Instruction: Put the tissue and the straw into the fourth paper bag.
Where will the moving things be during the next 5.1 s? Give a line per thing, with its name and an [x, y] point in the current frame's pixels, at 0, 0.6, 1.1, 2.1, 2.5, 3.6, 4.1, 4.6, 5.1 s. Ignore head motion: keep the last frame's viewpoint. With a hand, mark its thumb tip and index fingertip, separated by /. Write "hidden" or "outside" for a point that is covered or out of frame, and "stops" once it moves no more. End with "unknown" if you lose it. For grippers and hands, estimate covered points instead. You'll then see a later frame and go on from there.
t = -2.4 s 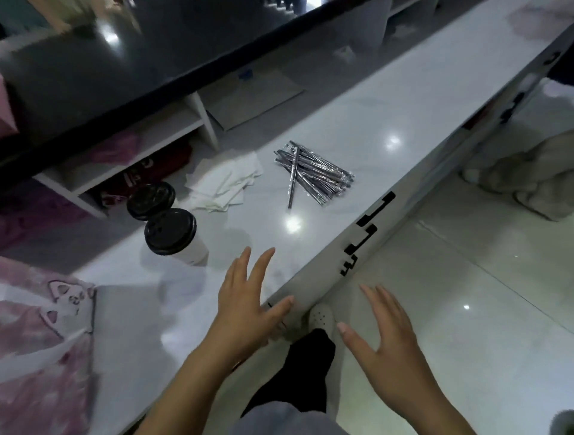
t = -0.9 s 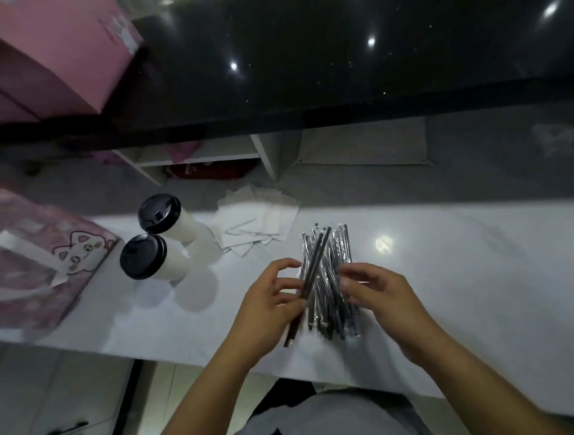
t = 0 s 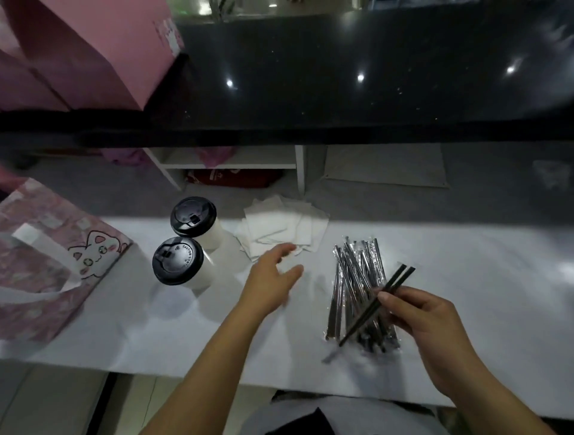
pair of wrapped black straws: [377, 305] [383, 314] [384, 301] [404, 286] [415, 277] [426, 299] [440, 303] [480, 316] [502, 325]
white folded tissue: hidden [275, 223] [273, 211] [387, 275] [394, 277] [403, 290] [423, 299] [475, 334] [488, 346]
white folded tissue: hidden hidden hidden hidden [266, 208] [278, 211] [398, 288] [429, 294] [443, 301]
left hand: [303, 267]/[299, 249] [277, 234]/[273, 213] [266, 213]/[269, 206] [304, 234]/[290, 211] [276, 230]/[264, 209] [270, 207]/[272, 207] [402, 287]/[400, 282] [436, 312]/[445, 281] [455, 336]/[464, 297]
right hand: [382, 298]/[373, 288] [401, 320]/[397, 305] [401, 305]/[396, 292] [406, 280]/[413, 251] [408, 282]/[408, 269] [412, 300]/[415, 295] [430, 302]/[423, 286] [474, 297]/[460, 286] [482, 302]/[477, 286]

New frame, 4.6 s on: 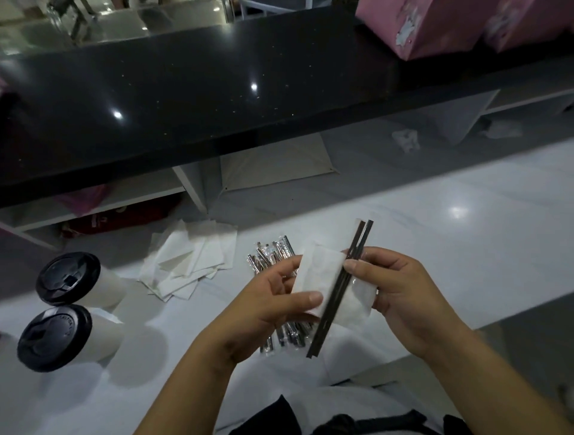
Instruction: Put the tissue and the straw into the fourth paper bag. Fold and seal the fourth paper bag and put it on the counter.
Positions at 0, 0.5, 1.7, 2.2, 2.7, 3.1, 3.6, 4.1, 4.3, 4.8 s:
pair of wrapped black straws: [340, 288] [351, 290] outside hidden outside hidden hidden hidden hidden hidden
white folded tissue: [357, 300] [372, 306] outside hidden outside outside hidden hidden hidden hidden
white folded tissue: [317, 278] [332, 279] outside hidden outside outside hidden hidden hidden hidden
pink cat-print bag with white handles: outside outside outside outside outside outside outside [16, 355] [29, 349] outside
left hand: [322, 293]/[329, 260] [348, 307]/[350, 268] outside unknown
right hand: [348, 267]/[338, 261] [358, 269]/[353, 256] outside unknown

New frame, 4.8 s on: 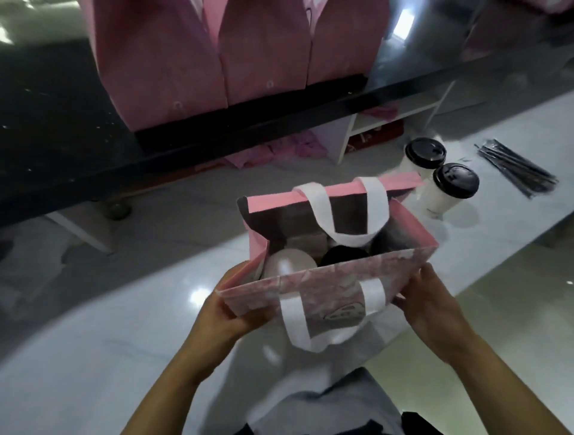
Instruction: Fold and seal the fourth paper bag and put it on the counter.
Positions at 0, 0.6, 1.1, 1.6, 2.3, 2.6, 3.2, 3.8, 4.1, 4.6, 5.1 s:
pink cat-print bag with white handles: [323, 260] [328, 254] [325, 235] [350, 228] [365, 219] [371, 226] [363, 244] [370, 257] [373, 249] [363, 243] [359, 244]
left hand: [280, 310]/[257, 256] [276, 263]/[269, 219] [281, 207]/[279, 194] [312, 202]/[293, 172] [328, 192]/[332, 181] [324, 183]/[331, 178] [308, 197]/[289, 178] [310, 217]/[325, 207] [316, 230]/[320, 215] [345, 226]/[351, 204] [352, 216]/[356, 203]
right hand: [413, 262]/[387, 244] [399, 246]/[384, 223] [393, 197]/[376, 183] [410, 177]/[396, 167] [416, 169]/[417, 152] [422, 162]/[418, 152] [410, 168]/[423, 149] [429, 181]/[425, 181] [454, 186]/[447, 161] [430, 199]/[408, 189] [397, 197]/[379, 142]

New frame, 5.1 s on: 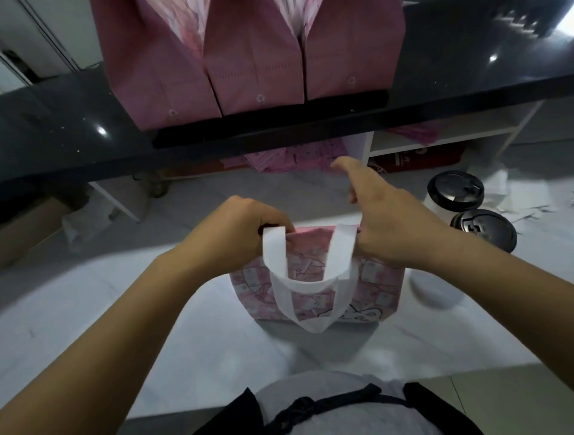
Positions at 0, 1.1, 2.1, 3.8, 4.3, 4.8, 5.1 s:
pink cat-print bag with white handles: [316, 274] [309, 290] [249, 299] [252, 287] [197, 325] [14, 310] outside
left hand: [284, 241]/[294, 229] [229, 246]/[247, 238] [201, 354]/[183, 306] [214, 293]/[243, 301] [170, 329]/[187, 327] [23, 325]/[25, 346] outside
right hand: [337, 234]/[329, 169] [388, 242]/[361, 228] [304, 345]/[311, 318] [297, 273]/[289, 256] [250, 281]/[239, 282] [111, 254]/[103, 259] outside

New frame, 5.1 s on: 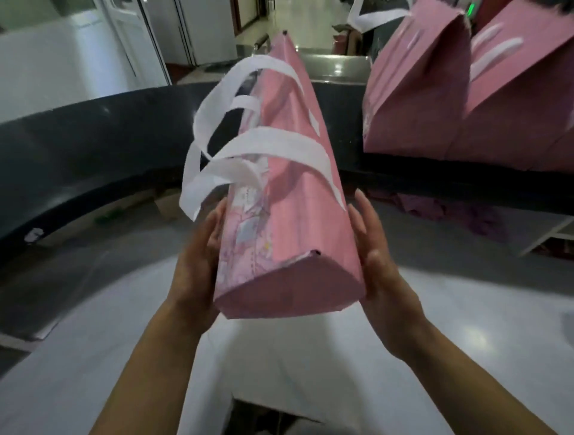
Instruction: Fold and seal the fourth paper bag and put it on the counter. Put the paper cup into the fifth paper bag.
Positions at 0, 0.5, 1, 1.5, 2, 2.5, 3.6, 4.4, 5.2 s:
pink cat-print bag with white handles: [283, 197] [309, 131] [321, 98] [330, 81] [333, 89] stops
left hand: [227, 210]/[249, 206] [265, 107]/[292, 120] [295, 149]/[285, 91] [308, 124]/[302, 76] [307, 203]/[288, 148] outside unknown
right hand: [362, 251]/[358, 190] [310, 167]/[362, 112] [327, 151]/[361, 99] [329, 134]/[370, 90] [345, 204]/[359, 164] outside/[234, 398] unknown

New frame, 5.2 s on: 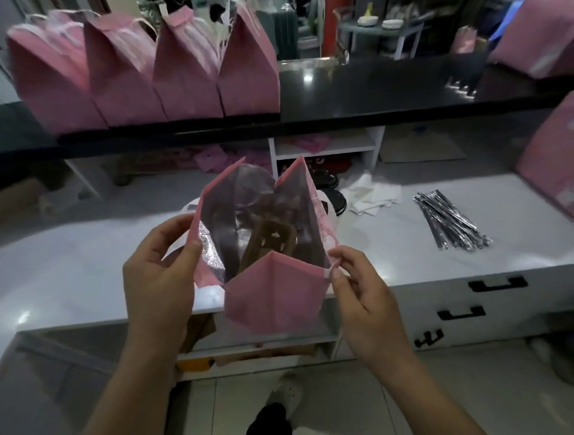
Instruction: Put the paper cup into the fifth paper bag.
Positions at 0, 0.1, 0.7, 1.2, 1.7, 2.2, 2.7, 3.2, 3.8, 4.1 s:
pink bag with cup tray inside: [267, 249] [250, 213] [216, 146] [239, 159] [233, 149] [217, 151] stops
white paper cup with black lid: [323, 180] [323, 180] [323, 180] [319, 176] [322, 140] [240, 152] [235, 183] [249, 207] [250, 216] [254, 221]
left hand: [198, 237]/[194, 216] [198, 205]/[194, 187] [220, 161]/[218, 140] [235, 144]/[235, 124] [237, 143]/[241, 124] [215, 151]/[223, 125] [215, 153]/[219, 127] [211, 152]/[212, 126] stops
right hand: [337, 268]/[328, 258] [315, 237]/[306, 228] [273, 190]/[268, 179] [307, 177]/[313, 159] [309, 145]/[314, 119] [225, 150]/[219, 125] [229, 179]/[217, 163] [240, 208]/[233, 187] [243, 216]/[238, 196] [249, 214]/[239, 197]

